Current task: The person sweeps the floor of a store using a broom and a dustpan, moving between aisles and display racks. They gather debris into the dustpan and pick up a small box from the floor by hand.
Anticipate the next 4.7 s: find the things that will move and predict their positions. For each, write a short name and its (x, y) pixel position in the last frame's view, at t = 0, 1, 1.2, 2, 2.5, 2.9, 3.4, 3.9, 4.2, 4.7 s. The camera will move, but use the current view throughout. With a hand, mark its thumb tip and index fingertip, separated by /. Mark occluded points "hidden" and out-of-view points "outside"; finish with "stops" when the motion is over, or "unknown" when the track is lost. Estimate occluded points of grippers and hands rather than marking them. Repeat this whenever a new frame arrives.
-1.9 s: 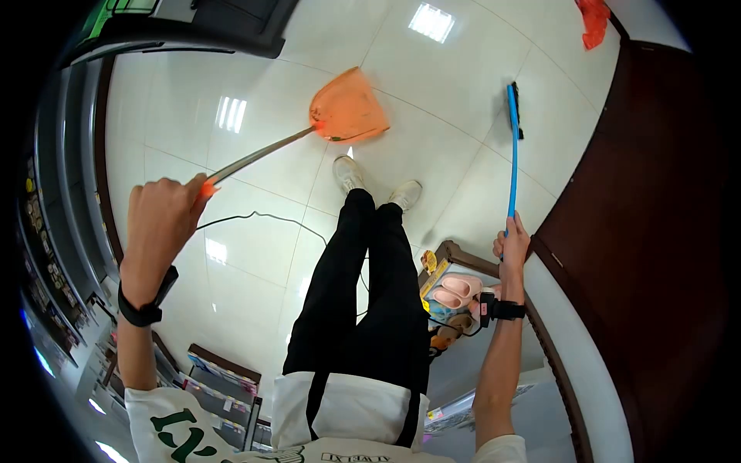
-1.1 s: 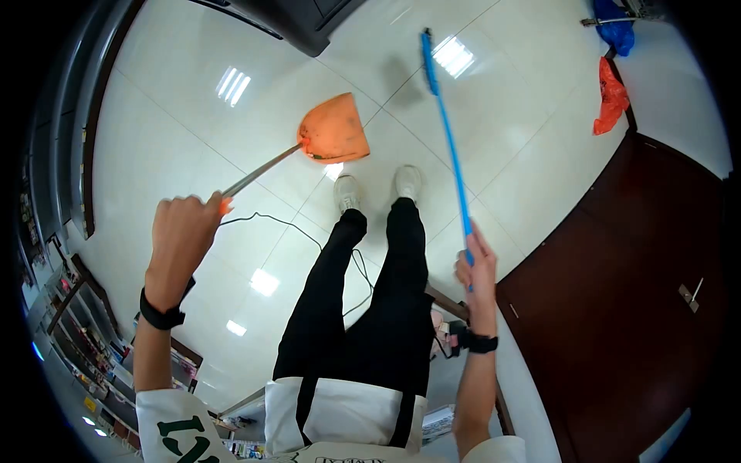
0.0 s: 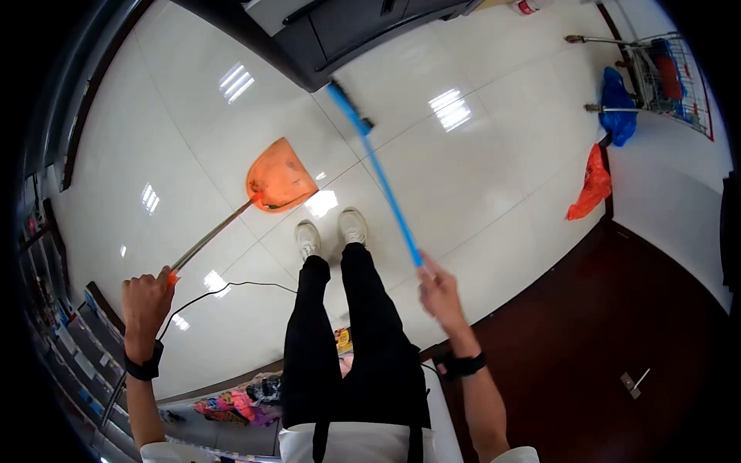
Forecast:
orange long-handled dustpan: (279, 178) (239, 184) (238, 187) (201, 217) (186, 235) (156, 266) (134, 290) (121, 262) (128, 226) (117, 226)
blue broom: (379, 171) (374, 124) (366, 155) (285, 231) (340, 173) (288, 204) (213, 275) (186, 211) (173, 190) (160, 151)
left hand: (171, 276)/(164, 267) (160, 274)/(156, 269) (157, 274)/(153, 269) (153, 271)/(151, 282) (154, 316)/(148, 313) (143, 321)/(139, 327) (144, 327)/(144, 332) (139, 308)/(137, 321) (140, 294)/(137, 295) (124, 324)/(115, 308)
right hand: (420, 266)/(419, 249) (411, 195)/(414, 177) (424, 229)/(425, 211) (371, 296)/(369, 285) (383, 235)/(393, 218) (317, 282)/(321, 261) (256, 350)/(267, 328) (213, 276)/(228, 256) (191, 239)/(205, 220) (172, 195)/(191, 179)

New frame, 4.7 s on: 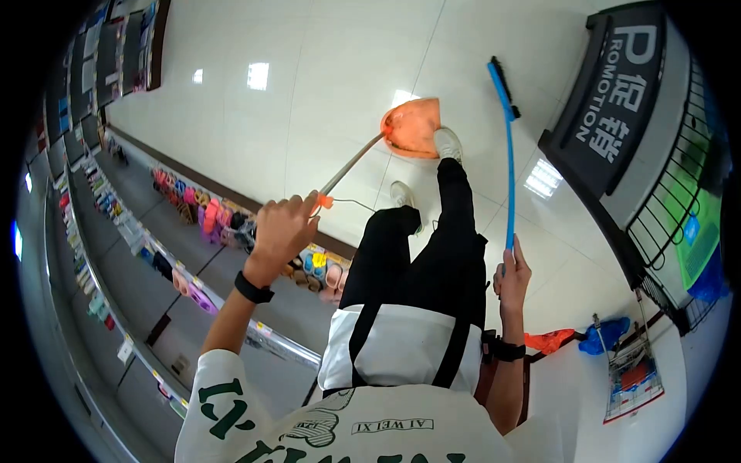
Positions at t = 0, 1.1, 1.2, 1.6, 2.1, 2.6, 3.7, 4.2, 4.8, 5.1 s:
orange long-handled dustpan: (410, 128) (314, 173) (313, 176) (321, 170) (361, 152) (385, 130) (401, 44) (353, 32) (281, 47) (258, 53)
blue broom: (511, 156) (453, 150) (451, 152) (468, 143) (535, 111) (485, 132) (490, 118) (467, 56) (427, 82) (334, 92)
left hand: (313, 214)/(315, 189) (334, 202)/(324, 190) (336, 203)/(325, 191) (334, 188)/(324, 181) (331, 175)/(339, 180) (335, 168)/(340, 171) (298, 47)/(297, 63) (265, 62)/(265, 77) (226, 96)/(234, 109) (223, 88)/(237, 93)
right hand: (508, 248)/(511, 233) (496, 233)/(504, 220) (493, 234)/(502, 219) (499, 233)/(510, 218) (538, 153)/(543, 146) (505, 192)/(512, 176) (475, 179)/(482, 170) (485, 133)/(489, 128) (409, 139)/(426, 132) (379, 133)/(389, 129)

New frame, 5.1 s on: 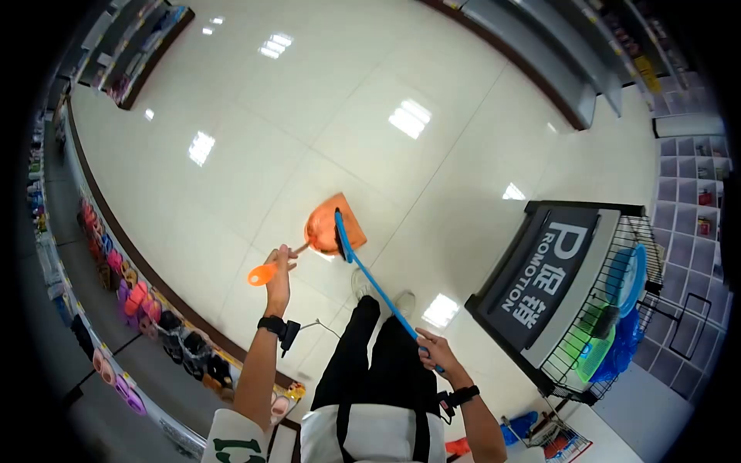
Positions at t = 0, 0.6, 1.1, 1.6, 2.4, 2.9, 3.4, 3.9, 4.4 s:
orange long-handled dustpan: (329, 227) (353, 244) (393, 205) (499, 90) (571, 84) (565, 88) (558, 89) (574, 103) (585, 90)
blue broom: (376, 287) (496, 312) (501, 247) (543, 197) (593, 168) (583, 165) (582, 105) (675, 151) (718, 164)
left hand: (282, 245)/(290, 254) (263, 260)/(243, 255) (263, 201)/(249, 214) (427, 51)/(400, 45) (546, 39)/(540, 32) (548, 45)/(544, 38) (541, 45)/(535, 35) (558, 47)/(555, 42) (561, 44)/(555, 37)
right hand: (420, 337)/(416, 328) (479, 361)/(479, 354) (495, 289)/(489, 286) (545, 227)/(539, 227) (588, 184)/(583, 187) (577, 168)/(574, 173) (596, 132)/(587, 128) (679, 131)/(677, 144) unknown

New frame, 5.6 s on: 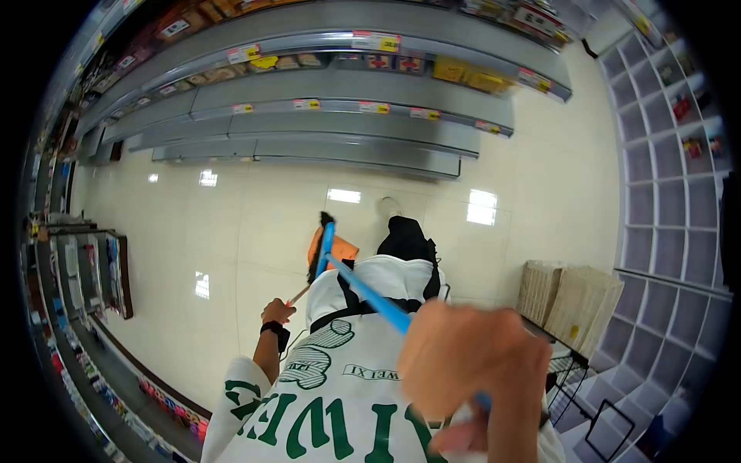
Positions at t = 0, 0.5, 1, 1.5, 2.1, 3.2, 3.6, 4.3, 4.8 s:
orange long-handled dustpan: (337, 251) (306, 238) (259, 259) (243, 276) (209, 271) (118, 243) (118, 240) (100, 206) (93, 169)
blue broom: (365, 289) (369, 179) (343, 189) (238, 191) (129, 194) (102, 191) (99, 190) (91, 166) (95, 137)
left hand: (291, 308)/(286, 311) (286, 305)/(279, 306) (290, 323)/(297, 334) (282, 318)/(291, 326) (229, 312)/(233, 317) (124, 274)/(125, 278) (119, 268)/(122, 276) (95, 232)/(96, 238) (87, 195)/(88, 201)
right hand: (479, 444)/(447, 425) (388, 163)/(387, 179) (334, 172)/(350, 178) (239, 175)/(246, 182) (131, 176)/(134, 184) (102, 182)/(103, 186) (99, 181)/(101, 185) (91, 158)/(96, 156) (92, 141)/(98, 136)

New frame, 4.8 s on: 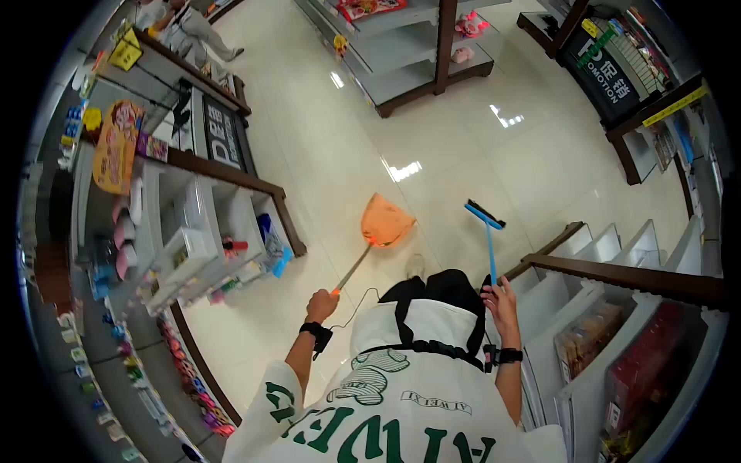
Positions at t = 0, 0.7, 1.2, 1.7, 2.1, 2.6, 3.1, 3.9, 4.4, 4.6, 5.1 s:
orange long-handled dustpan: (384, 222) (452, 127) (463, 109) (461, 102) (460, 102) (457, 106) (437, 106) (399, 106) (387, 99) (378, 95) (344, 102)
blue broom: (490, 243) (493, 229) (523, 158) (501, 136) (482, 145) (503, 173) (459, 154) (456, 153) (397, 109) (425, 106) (413, 101)
left hand: (338, 292)/(328, 299) (392, 140)/(378, 140) (422, 105)/(409, 104) (422, 95)/(418, 95) (424, 94)/(419, 94) (408, 88)/(405, 87) (402, 86)/(401, 86) (353, 94)/(351, 94) (337, 97)/(335, 98) (319, 103)/(318, 102) (305, 122)/(298, 125)
right hand: (495, 282)/(501, 273) (488, 257)/(483, 261) (523, 186)/(521, 189) (497, 161)/(502, 161) (500, 175)/(498, 174) (496, 197)/(495, 200) (445, 176)/(443, 176) (443, 177)/(438, 178) (407, 140)/(406, 142) (428, 134)/(429, 136) (417, 116)/(419, 119)

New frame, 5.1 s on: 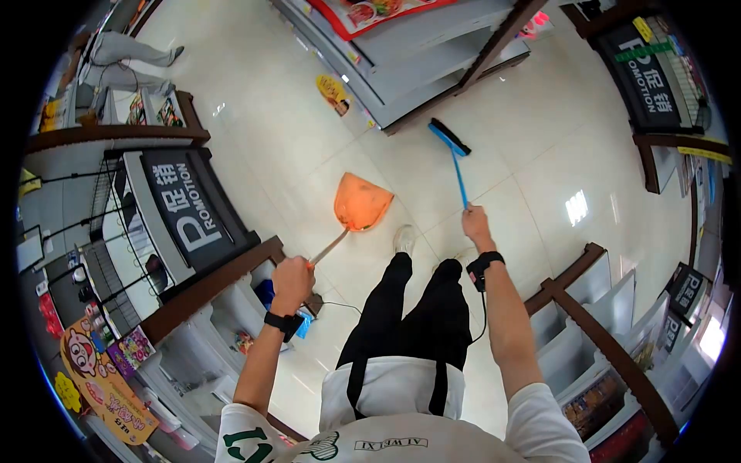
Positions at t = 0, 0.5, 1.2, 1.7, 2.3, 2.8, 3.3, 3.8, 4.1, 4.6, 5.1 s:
orange long-handled dustpan: (360, 204) (365, 208) (409, 251) (457, 270) (578, 239) (601, 246) stops
blue broom: (457, 169) (385, 262) (491, 334) (505, 368) (539, 326) (561, 294) (570, 307) (570, 290) (587, 289) stops
left hand: (312, 264)/(302, 267) (301, 260)/(290, 262) (321, 296)/(307, 292) (364, 311)/(346, 306) (537, 234)/(529, 226) (606, 206)/(608, 199) (602, 224)/(604, 223) (606, 227)/(608, 226) (605, 225)/(606, 223) stops
right hand: (467, 204)/(467, 201) (424, 307)/(419, 296) (461, 367)/(457, 373) (489, 377)/(485, 383) (525, 331)/(524, 331) (550, 306)/(546, 303) (557, 324)/(560, 320) (566, 325)/(563, 316) (572, 319)/(575, 312) (572, 305)/(575, 304) (581, 312)/(580, 308)

